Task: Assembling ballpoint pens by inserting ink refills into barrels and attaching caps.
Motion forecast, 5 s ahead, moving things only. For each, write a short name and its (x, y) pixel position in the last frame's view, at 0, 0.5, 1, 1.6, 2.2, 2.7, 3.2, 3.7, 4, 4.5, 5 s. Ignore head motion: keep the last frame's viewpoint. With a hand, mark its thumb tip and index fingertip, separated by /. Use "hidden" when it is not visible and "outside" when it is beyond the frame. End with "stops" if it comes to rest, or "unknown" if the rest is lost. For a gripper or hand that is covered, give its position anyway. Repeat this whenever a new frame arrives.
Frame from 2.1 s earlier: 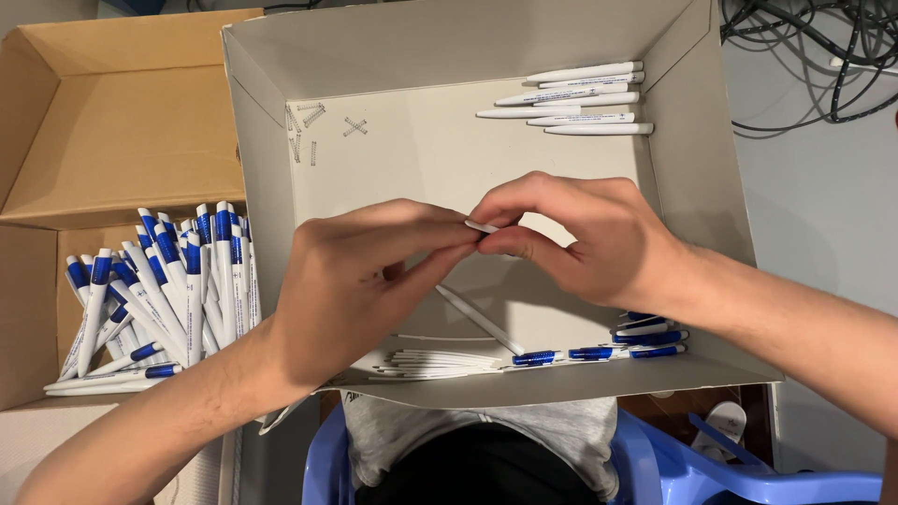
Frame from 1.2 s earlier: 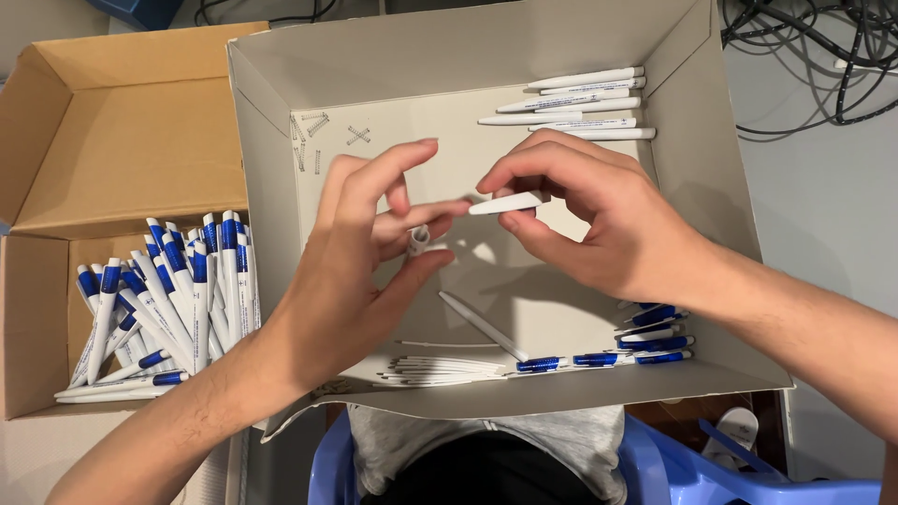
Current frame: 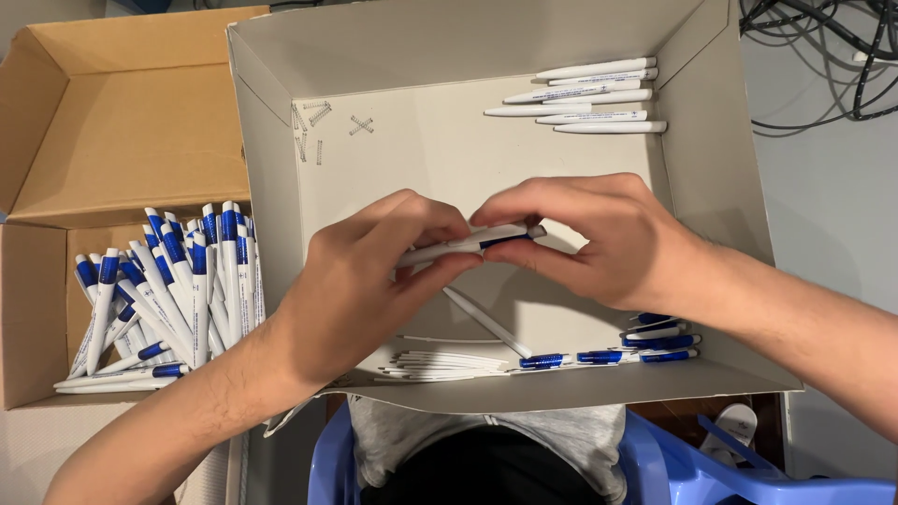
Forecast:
white pen barrel: (418, 255) (423, 244) (416, 252) (419, 260) (423, 264) (436, 231) (438, 234) (440, 236) (436, 237) (440, 239) (460, 232)
blue pen cap with white clip: (508, 236) (503, 223) (505, 233) (500, 245) (501, 249) (523, 212) (533, 215) (529, 221) (534, 218) (525, 230) (543, 217)
left hand: (471, 261)/(461, 235) (464, 253)/(468, 219) (477, 257)/(486, 217) (479, 264)/(478, 237) (480, 269)/(473, 247) (459, 237)/(455, 205) (449, 235)/(455, 214) (452, 240)/(455, 216) (446, 240)/(449, 215) (450, 242)/(449, 224) (452, 248)/(459, 238)
right hand: (495, 255)/(481, 227) (506, 241)/(490, 221) (508, 231)/(510, 246) (508, 245)/(529, 263) (512, 250)/(530, 261) (528, 225)/(525, 217) (528, 230)/(520, 225) (532, 221)/(537, 241) (524, 239)/(520, 228) (527, 230)/(532, 245) (537, 226)/(532, 231)

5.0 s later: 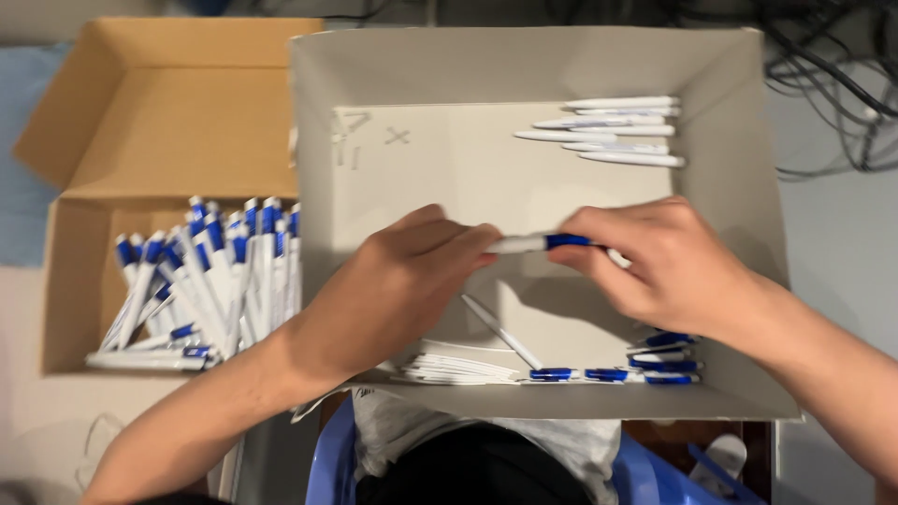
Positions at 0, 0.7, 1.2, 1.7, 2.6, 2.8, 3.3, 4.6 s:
white pen barrel: (488, 247) (227, 123) (278, 125) stops
blue pen cap with white clip: (570, 241) (235, 78) (274, 93) hidden hidden hidden (281, 83) hidden
white pen barrel: (501, 331) (501, 331) (501, 331) (493, 311) hidden hidden (526, 309) (526, 309)
thin white ink refill: (463, 346) (463, 346) (463, 346) (463, 346) (463, 346) (439, 342) (525, 237) (554, 197)
small metal spring: (397, 136) (397, 136) (397, 136) (397, 136) hidden hidden hidden (484, 159)
left hand: (484, 262)/(491, 253) (233, 131)/(244, 155) (297, 128)/(255, 165) (312, 75)/(316, 90) (375, 136)/(388, 137) (383, 133)/(388, 149) (416, 140)/(421, 147) (475, 154)/(470, 154)
right hand: (561, 248)/(554, 252) (541, 266)/(537, 265) (511, 319)/(535, 312) (498, 321)/(529, 318) (489, 329)/(466, 334) (490, 333)/(478, 338) (523, 257)/(524, 258) (562, 201)/(552, 202)

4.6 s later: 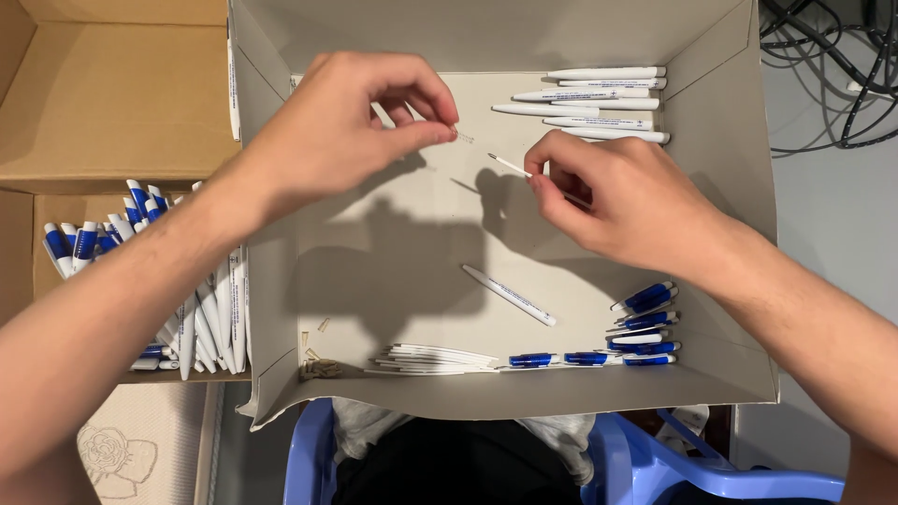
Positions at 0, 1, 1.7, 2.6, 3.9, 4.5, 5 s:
white pen barrel: (509, 295) (509, 295) (509, 295) (518, 298) (431, 215) (440, 226) (451, 234)
thin white ink refill: (540, 180) (527, 192) (582, 189) (598, 155) (631, 207) (537, 231) (514, 245)
small metal spring: (464, 137) (477, 170) (526, 189) (528, 145) (572, 199) hidden hidden
left hand: (454, 132)/(448, 132) (466, 169)/(466, 173) (521, 197)/(529, 186) (484, 282)/(486, 308) (415, 235)/(414, 213) (413, 231)/(415, 226) (427, 244)/(428, 234)
right hand: (548, 184)/(538, 184) (530, 195)/(525, 188) (533, 192)/(552, 203) (564, 153)/(564, 153) (615, 196)/(606, 202) (563, 216)/(556, 208) (527, 233)/(485, 192)

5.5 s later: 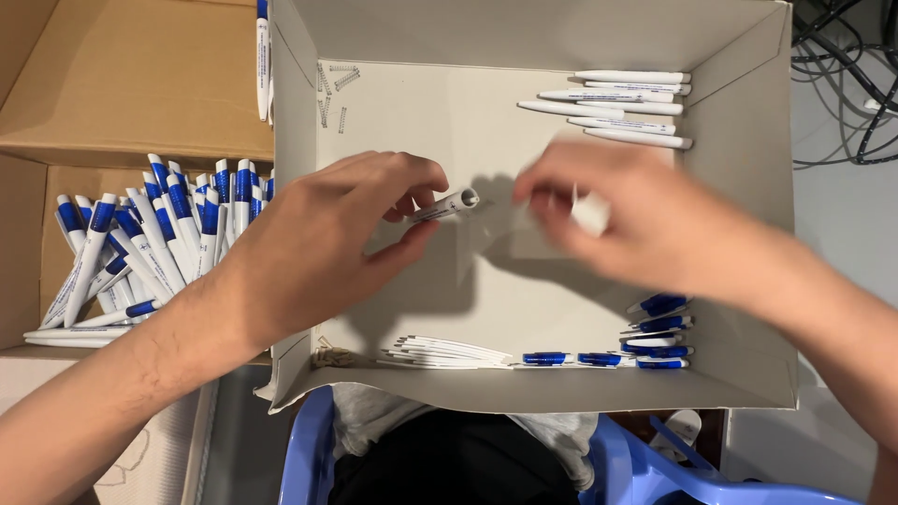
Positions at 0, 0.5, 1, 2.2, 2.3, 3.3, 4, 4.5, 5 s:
white pen barrel: (442, 208) (412, 200) (415, 206) (430, 220) (425, 224) (372, 211) (469, 222) (478, 240) (478, 236)
blue pen cap with white clip: (546, 358) (546, 358) (540, 357) (480, 258) (466, 258) (431, 228) (511, 250) stops
small beige click plunger: hidden hidden hidden hidden hidden hidden (574, 234) (518, 254) (518, 251)
left hand: (431, 230)/(439, 183) (396, 228)/(399, 215) (406, 221)/(412, 203) (468, 284)/(464, 228) (463, 280)/(450, 237) (432, 235)/(396, 226) (506, 268)/(493, 238) stops
right hand: (542, 211)/(517, 210) (534, 323)/(555, 319) (550, 364)/(560, 338) (498, 281)/(481, 266) (486, 282)/(468, 266) (354, 301)/(384, 296) (580, 241)/(580, 229) (534, 252)/(517, 244) (529, 253)/(506, 236)

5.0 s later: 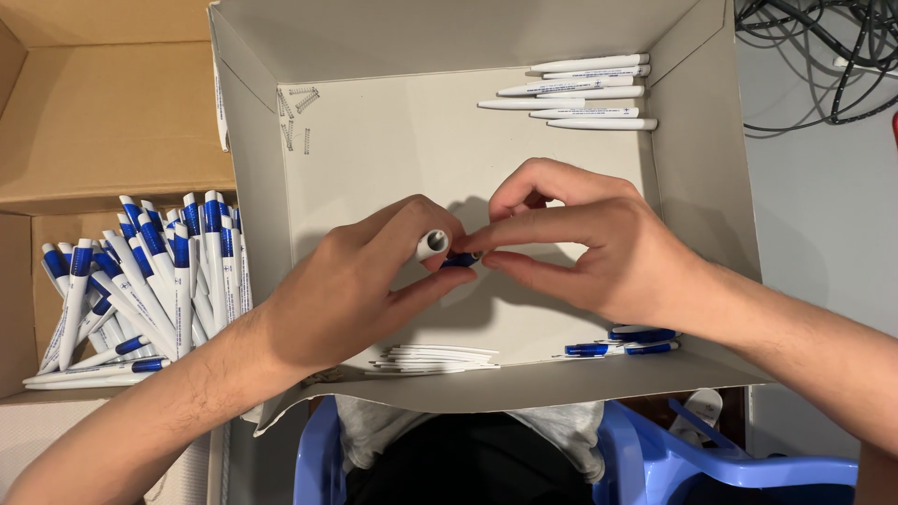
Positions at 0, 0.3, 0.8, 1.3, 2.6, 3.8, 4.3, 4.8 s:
white pen barrel: (431, 245) (423, 240) (433, 240) (450, 250) (452, 264) (452, 261) (454, 266) (463, 262)
blue pen cap with white clip: (460, 260) (462, 256) (536, 224) (549, 228) (526, 256) (518, 249) (523, 261) (529, 257)
small beige click plunger: (476, 255) (475, 251) (536, 212) hidden hidden hidden hidden hidden
left hand: (469, 274)/(450, 244) (469, 270)/(431, 259) (450, 258)/(442, 239) (460, 259)/(466, 236) (481, 272)/(488, 244) (480, 267)/(477, 240) (486, 270)/(481, 250) (481, 272)/(482, 242)
right hand: (487, 256)/(459, 242) (487, 270)/(477, 237) (544, 230)/(542, 211) (543, 240)/(533, 222) (521, 273)/(527, 242) (533, 259)/(516, 245) (541, 246)/(558, 290) (530, 264)/(534, 264)

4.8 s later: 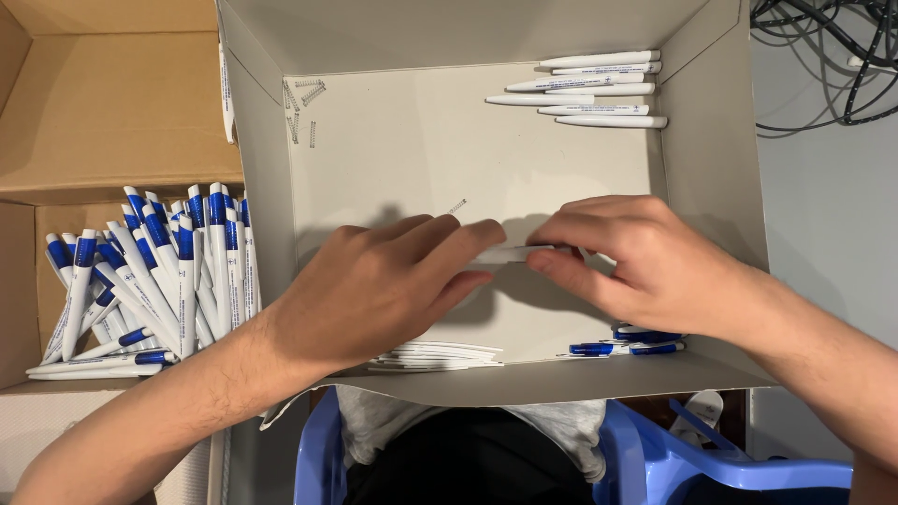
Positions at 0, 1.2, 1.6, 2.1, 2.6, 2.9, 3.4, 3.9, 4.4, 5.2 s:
white pen barrel: (466, 258) (460, 255) (458, 255) (457, 256) (460, 263) (459, 263) (465, 262) (464, 252) (473, 247) (451, 236)
blue pen cap with white clip: (533, 254) (534, 254) (530, 252) (536, 250) (529, 259) (538, 259) (527, 257) (539, 246) (548, 257) (531, 230)
left hand: (484, 269)/(486, 238) (477, 267)/(453, 263) (479, 277)/(477, 240) (479, 274)/(462, 259) (482, 282)/(486, 235) (468, 262)/(489, 245) (487, 279)/(470, 256) (463, 268)/(483, 226) (442, 240)/(482, 228) (434, 256)/(457, 235)
right hand: (534, 261)/(537, 262) (538, 270)/(530, 254) (537, 253)/(578, 274) (529, 274)/(527, 226) (535, 252)/(580, 272) (535, 277)/(521, 228) (535, 253)/(546, 261) (526, 270)/(517, 232) (537, 233)/(583, 295) (578, 235)/(522, 228)

